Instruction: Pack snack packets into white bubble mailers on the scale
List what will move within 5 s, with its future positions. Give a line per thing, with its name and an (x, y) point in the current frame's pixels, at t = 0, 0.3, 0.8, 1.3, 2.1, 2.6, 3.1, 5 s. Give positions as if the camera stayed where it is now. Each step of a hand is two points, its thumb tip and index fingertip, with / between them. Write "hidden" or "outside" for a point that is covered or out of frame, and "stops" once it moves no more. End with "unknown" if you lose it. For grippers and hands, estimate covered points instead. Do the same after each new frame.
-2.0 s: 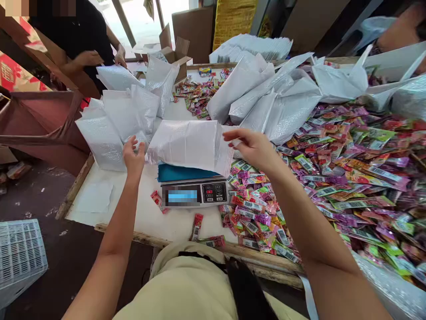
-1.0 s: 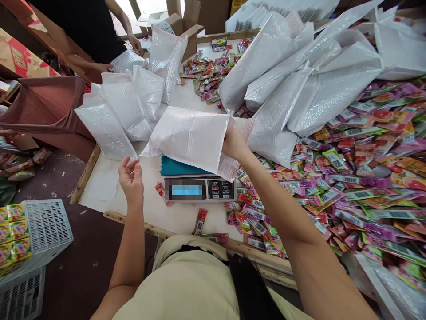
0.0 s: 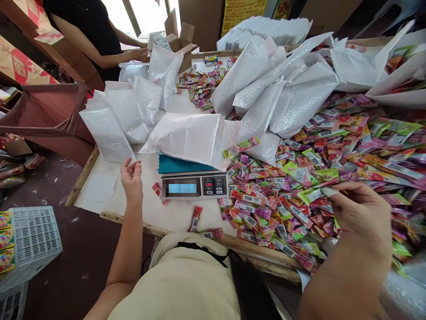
white bubble mailer: (403, 87) (403, 87) (403, 87) (403, 87) (403, 87) (403, 87) (403, 87) outside
green snack packet: (316, 192) (219, 143) (303, 182) (312, 191) hidden hidden hidden hidden
green and pink snack packet: (241, 147) (241, 147) (241, 147) (241, 147) (241, 147) (286, 168) hidden hidden
left hand: (138, 163)/(131, 158) (143, 162)/(136, 157) (139, 164)/(134, 160) (136, 164)/(130, 160) (140, 162)/(133, 158) (137, 164)/(131, 161) (130, 157)/(124, 154) unknown
right hand: (324, 185)/(339, 189) (238, 150)/(244, 149) (309, 181)/(325, 180) (326, 196)/(333, 191) (260, 159)/(274, 148) (293, 170)/(306, 168) (295, 175)/(309, 167) outside

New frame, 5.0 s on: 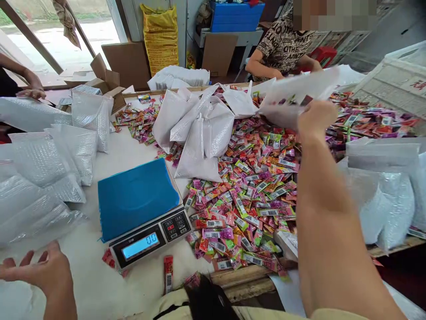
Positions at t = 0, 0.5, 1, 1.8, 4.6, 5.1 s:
white bubble mailer: (296, 98) (197, 154) (143, 184) outside stops
white bubble mailer: hidden hidden (271, 117) hidden (266, 86) (302, 69)

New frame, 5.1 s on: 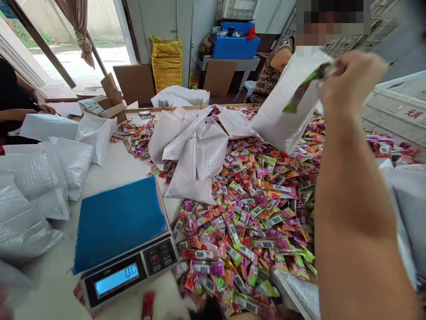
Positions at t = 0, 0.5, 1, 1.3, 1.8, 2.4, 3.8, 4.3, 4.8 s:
white bubble mailer: (290, 102) (140, 214) hidden (25, 239) (97, 249) (115, 252) stops
bunch of green and pink snack packets: (306, 89) (255, 173) (3, 275) (60, 292) (197, 231) (238, 242) hidden hidden hidden
green snack packet with barcode: hidden hidden hidden hidden hidden hidden (160, 226) (181, 253) (219, 247)
right hand: (324, 78)/(327, 73) (260, 95)/(247, 88) unknown

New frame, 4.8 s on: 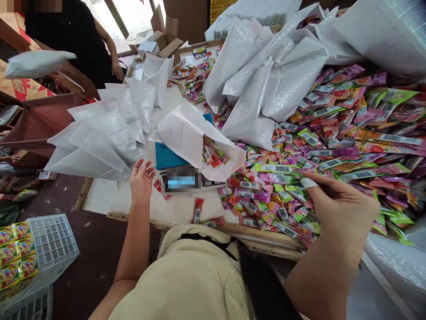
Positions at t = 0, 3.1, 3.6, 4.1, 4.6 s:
white bubble mailer: (383, 36) outside (278, 86) (180, 134) (185, 137)
right hand: (303, 179)/(300, 170) outside/(387, 14) unknown

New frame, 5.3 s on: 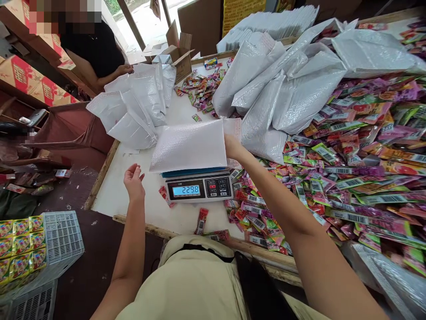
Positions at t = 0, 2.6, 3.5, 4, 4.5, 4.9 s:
white bubble mailer: hidden hidden (176, 147) (193, 150) (197, 150) (193, 151)
left hand: (139, 166)/(136, 165) (138, 186)/(124, 183) (150, 140)/(156, 147) (157, 132)/(155, 128) (138, 168)/(133, 164) (141, 176)/(136, 174)

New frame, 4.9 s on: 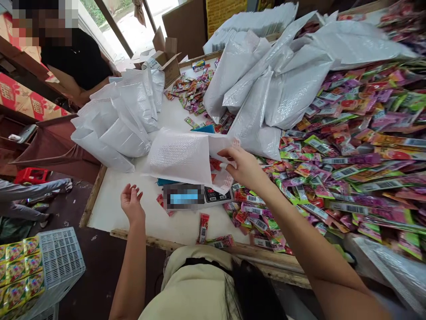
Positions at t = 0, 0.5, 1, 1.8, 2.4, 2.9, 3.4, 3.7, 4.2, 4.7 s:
white bubble mailer: (186, 158) (188, 157) (189, 160) (189, 160) (189, 160) (189, 158) (193, 152) stops
yellow and red snack packet: hidden hidden (222, 157) (276, 172) hidden hidden hidden hidden hidden hidden
green snack packet: hidden hidden hidden hidden hidden hidden (258, 165) (297, 173) hidden hidden
left hand: (135, 187)/(130, 185) (138, 188)/(133, 186) (136, 191)/(133, 189) (138, 191)/(135, 189) (138, 193)/(135, 191) (137, 193)/(133, 191) (140, 192)/(137, 190) (140, 191)/(137, 190) (139, 188)/(136, 187) (138, 183)/(137, 182)
right hand: (225, 165)/(216, 157) (211, 165)/(201, 159) (234, 169)/(233, 167) (286, 179)/(280, 169) (243, 177)/(243, 176) (195, 169)/(193, 165) (264, 167)/(273, 166) (316, 179)/(319, 177) (288, 176)/(281, 164) (221, 161)/(216, 162)

